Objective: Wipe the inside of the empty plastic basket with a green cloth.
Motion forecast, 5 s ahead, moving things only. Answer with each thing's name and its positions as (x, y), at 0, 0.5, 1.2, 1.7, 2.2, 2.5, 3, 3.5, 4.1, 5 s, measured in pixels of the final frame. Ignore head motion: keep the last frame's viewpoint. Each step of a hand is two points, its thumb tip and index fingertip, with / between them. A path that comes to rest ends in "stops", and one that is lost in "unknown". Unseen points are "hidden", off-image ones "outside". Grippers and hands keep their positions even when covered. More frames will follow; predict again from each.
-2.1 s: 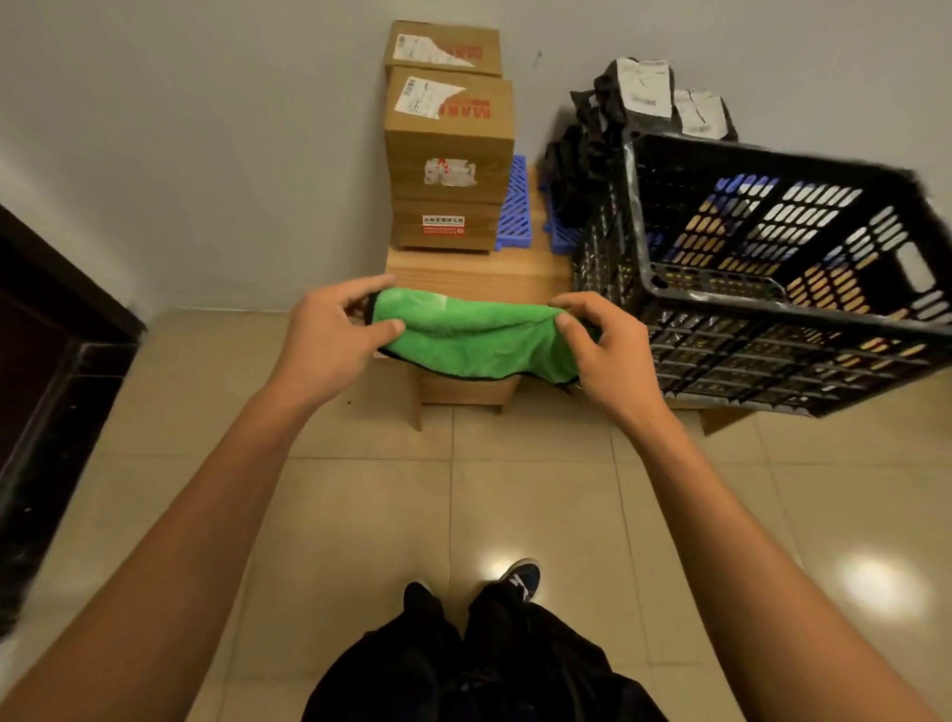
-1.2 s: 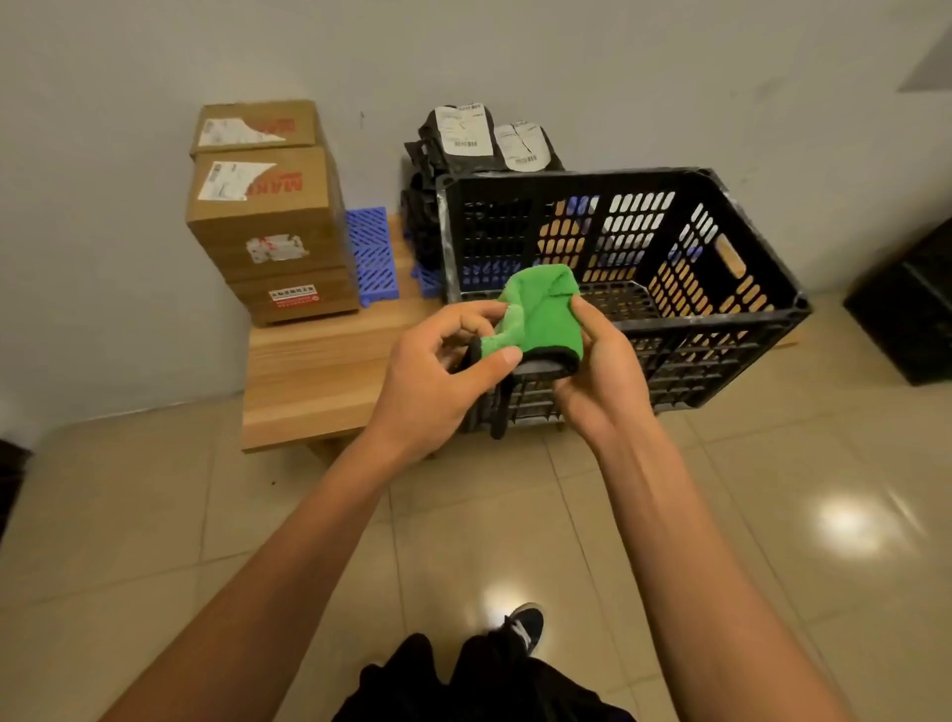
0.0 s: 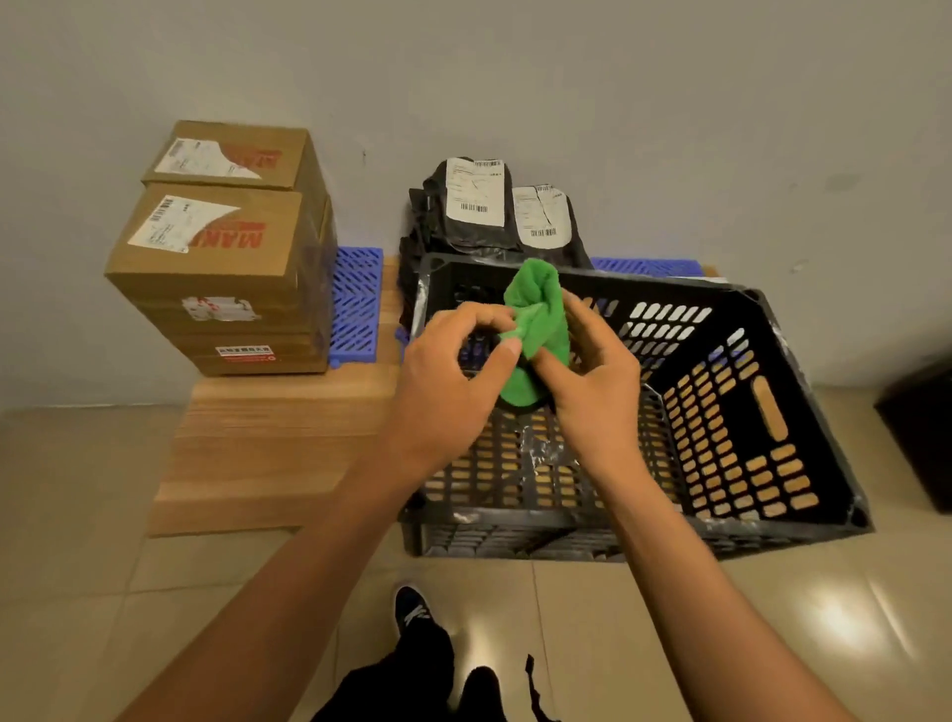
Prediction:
green cloth with black trim: (534, 327) (483, 249) (500, 277) (519, 272) (496, 271) (601, 285) (503, 273) (542, 277) (685, 293) (734, 296)
left hand: (509, 340)/(509, 329) (435, 259)/(433, 237) (427, 274)/(435, 254) (427, 273)/(438, 254) (429, 275)/(437, 256) (429, 275)/(437, 249) (429, 284)/(436, 261) (524, 278)/(519, 255) (611, 300)/(604, 268) (620, 310)/(606, 267)
right hand: (531, 351)/(555, 294) (504, 258)/(494, 216) (525, 281)/(509, 255) (529, 277)/(523, 257) (514, 290)/(498, 257) (609, 290)/(606, 263) (517, 294)/(506, 253) (554, 285)/(543, 261) (703, 300)/(685, 275) (771, 296)/(745, 288)

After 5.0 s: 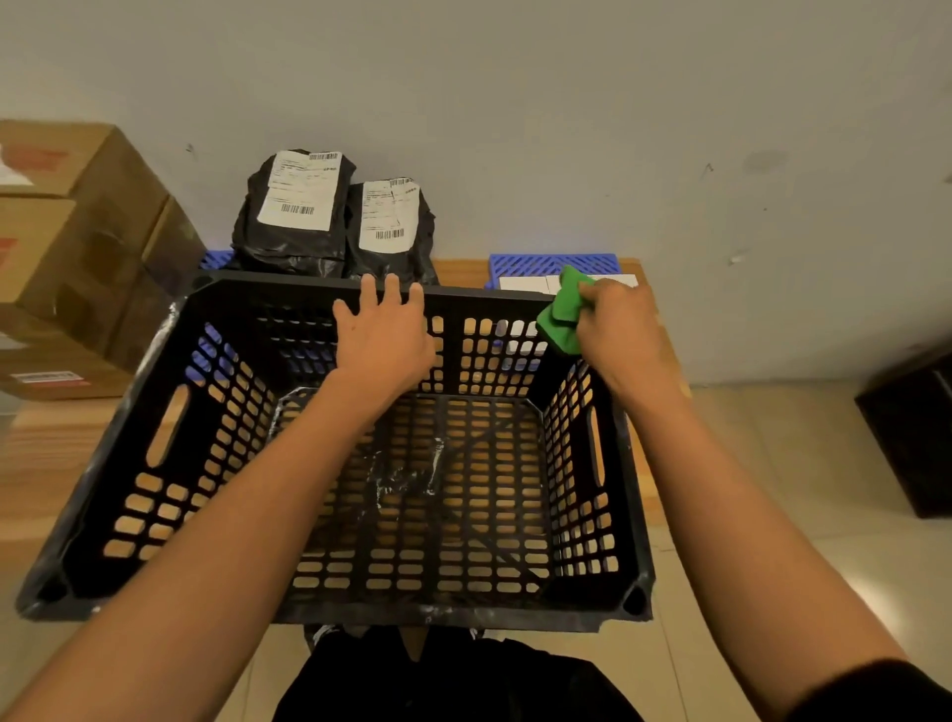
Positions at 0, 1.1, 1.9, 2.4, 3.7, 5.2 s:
green cloth with black trim: (567, 310) (593, 343) (619, 523) (606, 464) (616, 486) (321, 584)
left hand: (423, 330)/(413, 279) (599, 618)/(585, 573) (561, 622)/(580, 594) (563, 614)/(582, 587) (561, 559)/(577, 527) (144, 687)/(114, 614)
right hand: (602, 310)/(582, 300) (605, 339)/(622, 325) (637, 529)/(638, 507) (622, 454)/(633, 428) (633, 480)/(629, 449) (333, 602)/(321, 567)

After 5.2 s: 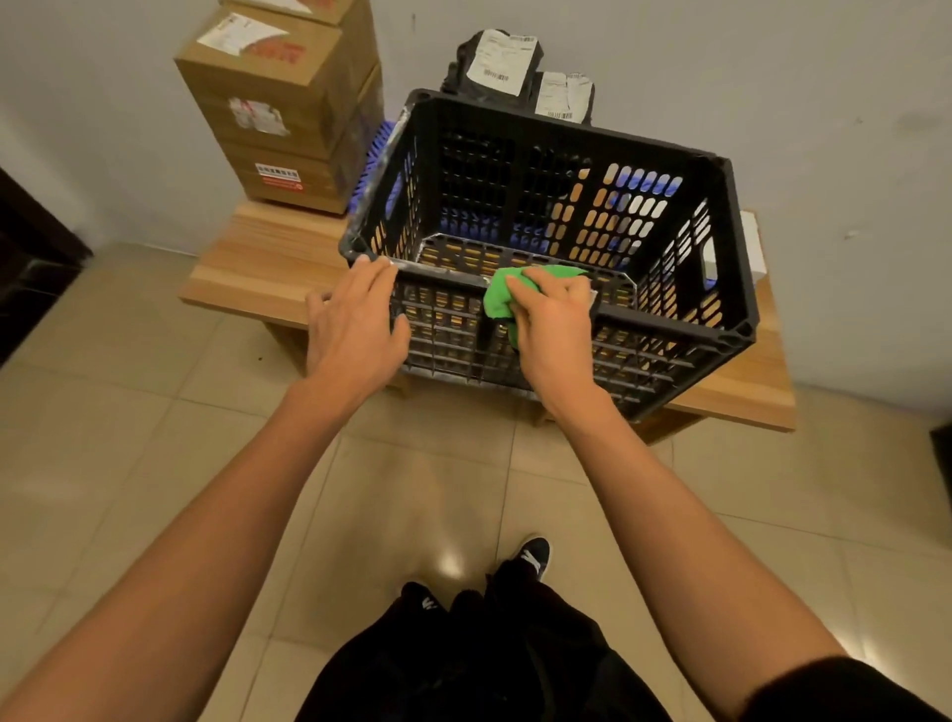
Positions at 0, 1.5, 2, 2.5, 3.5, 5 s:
green cloth with black trim: (515, 293) (561, 310) (413, 274) (367, 279) (361, 241) (411, 126)
left hand: (400, 315)/(392, 264) (381, 299)/(338, 247) (341, 294)/(338, 255) (327, 295)/(329, 255) (369, 250)/(335, 245) (364, 250)/(347, 231)
right hand: (523, 303)/(515, 285) (577, 329)/(563, 287) (439, 286)/(412, 251) (355, 250)/(348, 245) (359, 228)/(342, 224) (407, 94)/(400, 93)

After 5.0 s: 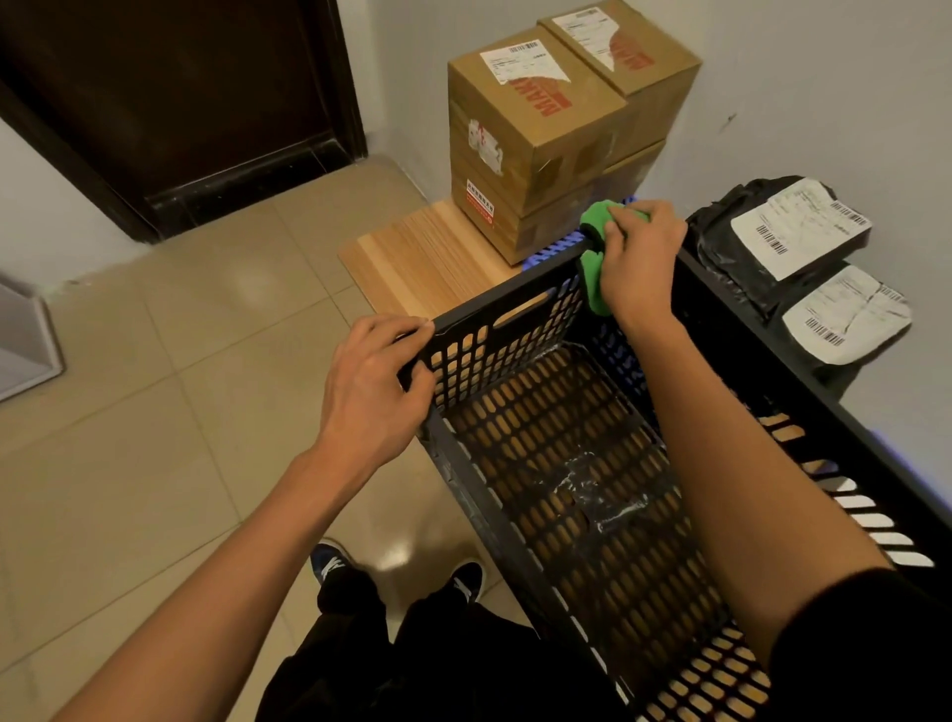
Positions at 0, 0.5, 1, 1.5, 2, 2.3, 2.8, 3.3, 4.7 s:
green cloth with black trim: (599, 250) (478, 329) (511, 305) (479, 355) (608, 356) (586, 282) (582, 289) (561, 343) (559, 347)
left hand: (418, 363)/(424, 329) (418, 363)/(423, 328) (418, 363)/(425, 328) (421, 363)/(426, 330) (495, 283)/(517, 259) (556, 253)/(587, 235) (552, 257)/(583, 235) stops
right hand: (615, 218)/(615, 209) (498, 303)/(487, 287) (528, 284)/(517, 258) (491, 325)/(474, 310) (630, 330)/(628, 319) (612, 274)/(623, 265) (560, 306)/(588, 279) (537, 360)/(562, 339) (541, 366)/(558, 343)

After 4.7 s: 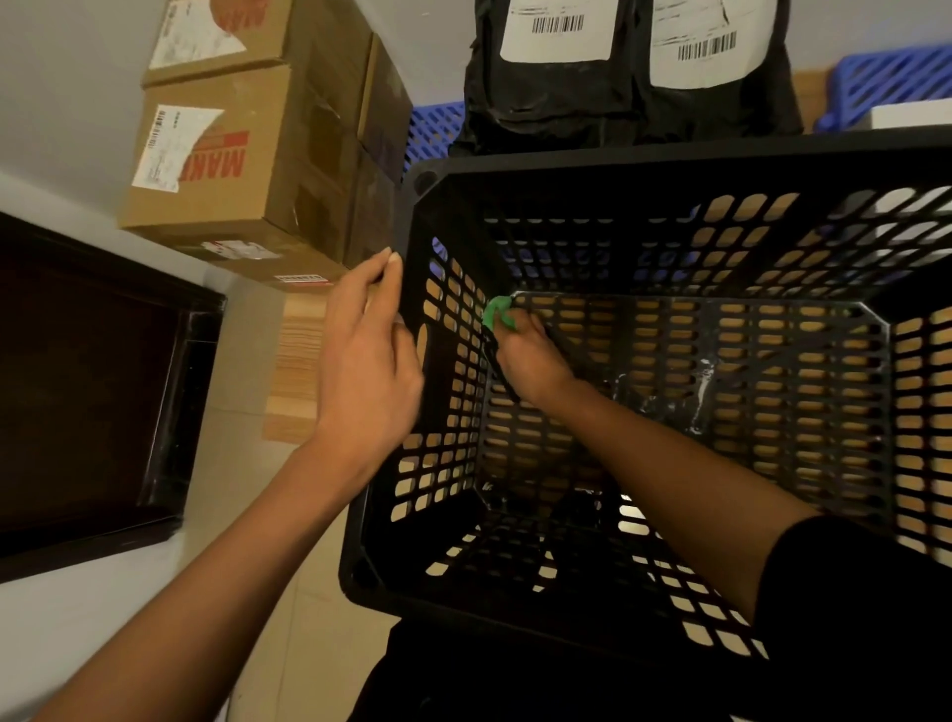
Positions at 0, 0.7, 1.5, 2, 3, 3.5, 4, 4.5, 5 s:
green cloth with black trim: (500, 317) (505, 310) (518, 331) (497, 466) (490, 369) (477, 316) (488, 398) (486, 313) (474, 445)
right hand: (504, 351)/(496, 315) (509, 350)/(512, 319) (533, 330)/(527, 302) (493, 477)/(480, 464) (493, 362)/(490, 335) (485, 316)/(489, 281) (492, 419)/(478, 392) (492, 301)/(497, 272) (477, 443)/(465, 422)

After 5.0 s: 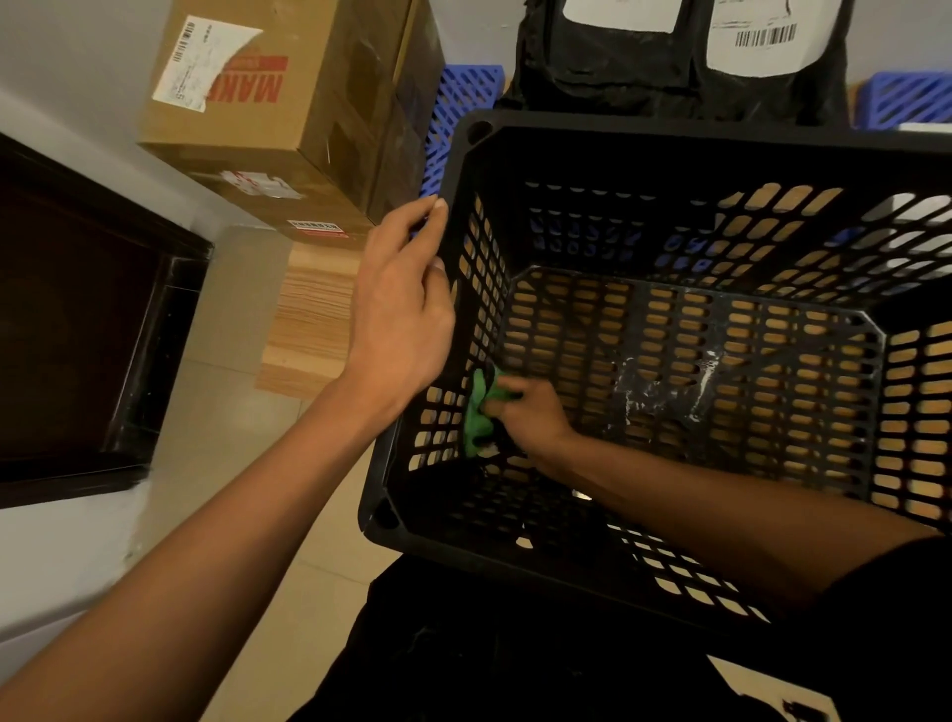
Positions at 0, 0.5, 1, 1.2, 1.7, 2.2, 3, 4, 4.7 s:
green cloth with black trim: (480, 411) (445, 451) (525, 395) (556, 345) (539, 295) (528, 288) (736, 322) (617, 433) (642, 322)
left hand: (429, 261)/(435, 204) (426, 261)/(432, 206) (430, 265)/(436, 202) (485, 303)/(515, 251) (548, 426)/(543, 412) (554, 431)/(553, 381) (555, 436)/(552, 382) (540, 433)/(554, 381) (531, 434)/(554, 385)
right hand: (484, 409)/(474, 388) (443, 447)/(462, 428) (533, 385)/(525, 363) (567, 332)/(569, 304) (545, 314)/(540, 278) (535, 310)/(523, 273) (747, 358)/(731, 306) (639, 451)/(613, 421) (666, 350)/(645, 317)

